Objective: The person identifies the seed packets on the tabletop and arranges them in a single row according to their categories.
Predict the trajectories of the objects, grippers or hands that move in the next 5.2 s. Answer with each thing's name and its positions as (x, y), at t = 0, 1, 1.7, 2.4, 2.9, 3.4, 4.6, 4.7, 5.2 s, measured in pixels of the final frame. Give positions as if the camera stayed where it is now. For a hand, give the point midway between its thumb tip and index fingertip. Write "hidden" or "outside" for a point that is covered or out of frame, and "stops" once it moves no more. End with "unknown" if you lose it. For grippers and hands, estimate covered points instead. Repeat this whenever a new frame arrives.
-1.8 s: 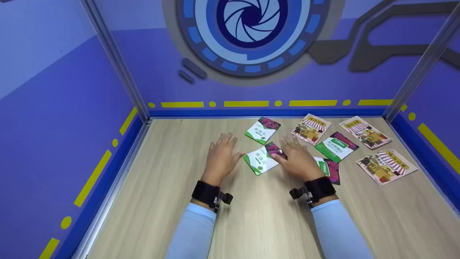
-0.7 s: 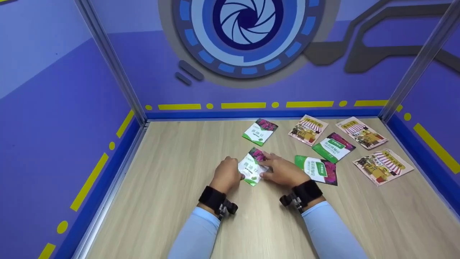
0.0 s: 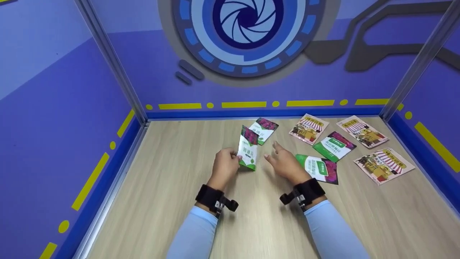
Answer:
white and green lupine seed packet: (248, 148) (258, 129) (258, 129) (258, 129) (259, 128) (258, 129) (219, 143) (214, 146) (201, 149)
left hand: (243, 159) (248, 148) (249, 146) (248, 146) (249, 146) (249, 146) (212, 154) (207, 156) (191, 159)
right hand: (272, 150) (273, 137) (275, 137) (275, 137) (275, 137) (276, 137) (304, 157) (304, 160) (305, 166)

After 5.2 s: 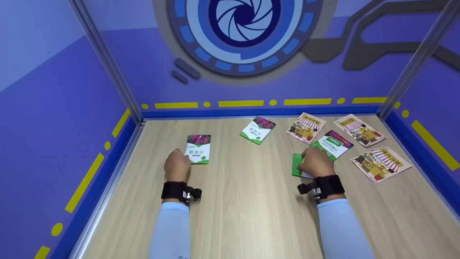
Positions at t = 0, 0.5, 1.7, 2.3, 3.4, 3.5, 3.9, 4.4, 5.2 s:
white and green lupine seed packet: (258, 129) (258, 129) (258, 129) (257, 130) (240, 147) (239, 147) (237, 149) (227, 149) (215, 149)
left hand: (187, 159) (199, 152) (202, 159) (202, 159) (202, 157) (204, 155) (237, 161) (232, 164) (221, 164)
right hand: (302, 165) (302, 165) (301, 161) (262, 149) (250, 169) (249, 169) (248, 171) (267, 158) (303, 156)

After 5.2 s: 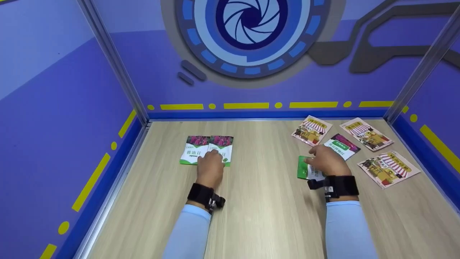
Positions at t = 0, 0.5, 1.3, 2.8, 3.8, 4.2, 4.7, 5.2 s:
green seed packet with magenta flowers: (317, 170) (317, 169) (316, 169) (290, 164) (283, 162) (279, 158) (263, 156) (248, 152)
right hand: (308, 159) (317, 166) (318, 173) (283, 167) (289, 170) (284, 167) (268, 165) (253, 161)

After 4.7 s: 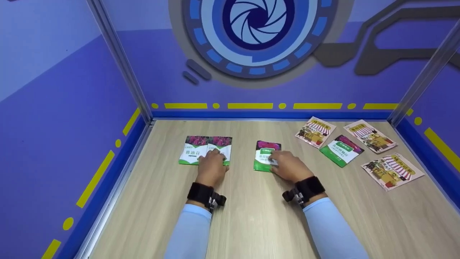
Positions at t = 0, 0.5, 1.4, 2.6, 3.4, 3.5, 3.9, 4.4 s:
green seed packet with magenta flowers: (267, 156) (252, 152) (243, 151) stops
green seed packet with magenta flowers: (342, 150) (342, 150) (342, 150) (342, 150) (341, 150) (341, 151) (338, 158) (313, 161)
right hand: (272, 165) (256, 161) (247, 161) (293, 155) (332, 159) (330, 162) (330, 166) (309, 168)

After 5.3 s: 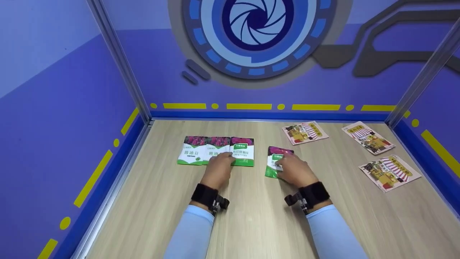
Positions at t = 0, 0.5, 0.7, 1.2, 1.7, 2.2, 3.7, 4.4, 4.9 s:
green seed packet with magenta flowers: (279, 163) (269, 154) stops
pink seed packet with striped awning: (305, 132) (305, 132) (305, 132) (305, 132) (305, 132) (305, 132) (300, 145) (294, 152) (292, 153)
left hand: (235, 166) (235, 167) (236, 168) (241, 170) stops
right hand: (279, 171) (271, 166) (270, 166) (269, 166) (269, 167) (269, 167) (303, 159) (298, 162) (296, 163)

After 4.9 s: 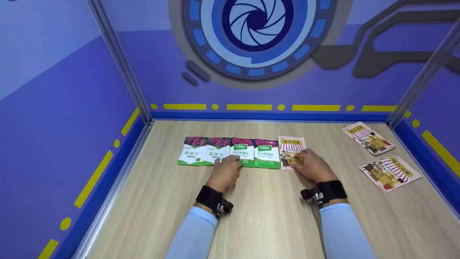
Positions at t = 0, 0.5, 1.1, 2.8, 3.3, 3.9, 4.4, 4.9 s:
pink seed packet with striped awning: (390, 173) (390, 173) (390, 173) (345, 164) (329, 155) (322, 154) stops
right hand: (296, 163) (295, 164) (294, 163) (328, 174) (321, 170) (315, 166) stops

